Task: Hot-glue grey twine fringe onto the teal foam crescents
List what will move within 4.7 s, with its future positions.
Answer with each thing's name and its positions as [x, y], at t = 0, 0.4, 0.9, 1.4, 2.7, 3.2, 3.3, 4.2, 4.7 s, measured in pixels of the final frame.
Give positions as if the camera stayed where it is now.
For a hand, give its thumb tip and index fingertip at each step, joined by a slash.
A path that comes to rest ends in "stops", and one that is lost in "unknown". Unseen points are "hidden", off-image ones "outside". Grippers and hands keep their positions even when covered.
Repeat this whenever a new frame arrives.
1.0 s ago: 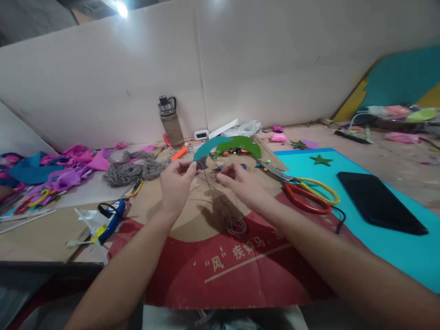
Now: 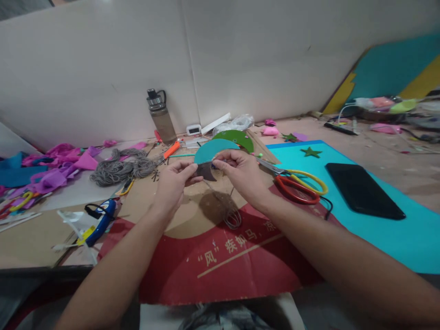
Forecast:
teal and grey crescents with attached twine: [210, 154] [212, 156] [214, 157] [213, 160] [209, 158] [207, 158] [208, 162] [204, 173] [206, 173]
left hand: [200, 164]/[195, 167] [202, 167]/[198, 168] [204, 168]/[201, 168] [204, 171]/[202, 170] [202, 166]/[201, 169] [201, 165]/[199, 169] [204, 166]/[203, 171] [204, 166]/[204, 171] [212, 173]/[206, 169]
right hand: [214, 160]/[214, 162] [214, 163]/[216, 164] [216, 167]/[225, 169] [215, 169]/[223, 172] [215, 165]/[218, 166] [218, 168]/[216, 159] [217, 167]/[212, 163] [208, 167]/[212, 168] [212, 166]/[214, 165]

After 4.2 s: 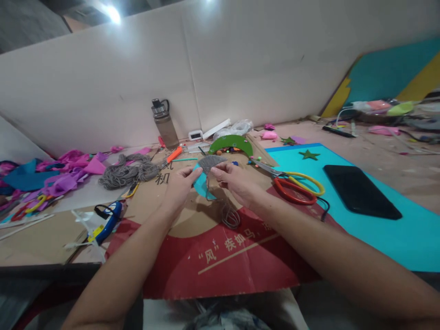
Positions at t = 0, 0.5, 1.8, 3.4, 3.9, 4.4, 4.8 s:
teal and grey crescents with attached twine: [204, 175] [206, 175] [201, 172] [168, 160] [170, 162] [172, 163] [166, 163]
blue hot glue gun: [234, 165] [234, 165] [234, 165] hidden [236, 163] [234, 159] [233, 147]
left hand: [205, 168]/[205, 173] [212, 175]/[206, 171] [203, 169]/[199, 166] [170, 158]/[165, 156] [173, 160]/[169, 159] [174, 162]/[171, 160] [170, 163]/[166, 160]
right hand: [208, 169]/[212, 171] [211, 168]/[214, 167] [218, 156]/[208, 168] unknown

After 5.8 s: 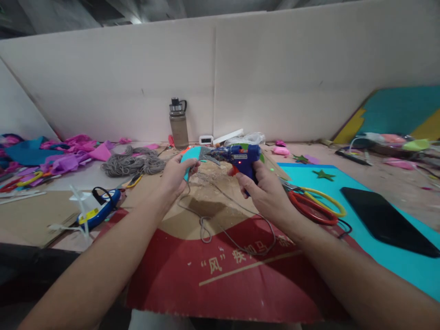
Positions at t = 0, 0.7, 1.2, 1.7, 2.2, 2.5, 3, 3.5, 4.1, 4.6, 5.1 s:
left hand: [197, 160]/[193, 157] [200, 162]/[195, 158] [200, 161]/[196, 159] [200, 162]/[195, 160] [201, 163]/[196, 160] [200, 162]/[197, 160] [201, 163]/[196, 160] [201, 164]/[198, 161] [202, 164]/[198, 162] stops
right hand: [238, 172]/[236, 163] [233, 177]/[231, 169] [233, 178]/[230, 168] [233, 178]/[230, 170] [234, 178]/[230, 171] [235, 177]/[231, 170] [235, 177]/[231, 172] [236, 176]/[233, 171] [237, 175]/[235, 171] [234, 175]/[232, 166] [238, 174]/[235, 165]

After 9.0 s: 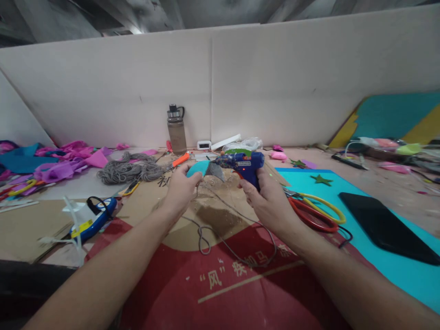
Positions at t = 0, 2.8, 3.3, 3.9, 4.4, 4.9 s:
left hand: [202, 175]/[200, 173] [203, 175]/[202, 172] [202, 175]/[201, 172] [202, 174]/[202, 169] [196, 171]/[195, 169] [194, 169]/[193, 167]

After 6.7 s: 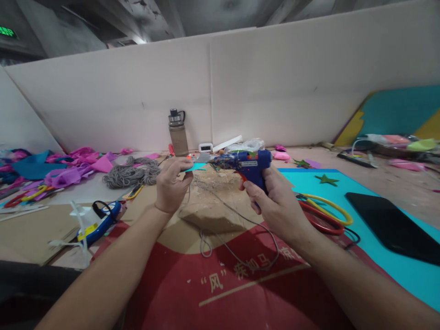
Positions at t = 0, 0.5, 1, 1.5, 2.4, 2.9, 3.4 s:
blue hot glue gun: [252, 163] [253, 163] [253, 163] [257, 162] [258, 161] [246, 169] [254, 165]
left hand: [190, 169]/[193, 168] [190, 169]/[194, 168] [190, 170]/[194, 169] [197, 171]/[195, 173] [198, 173]/[194, 172] stops

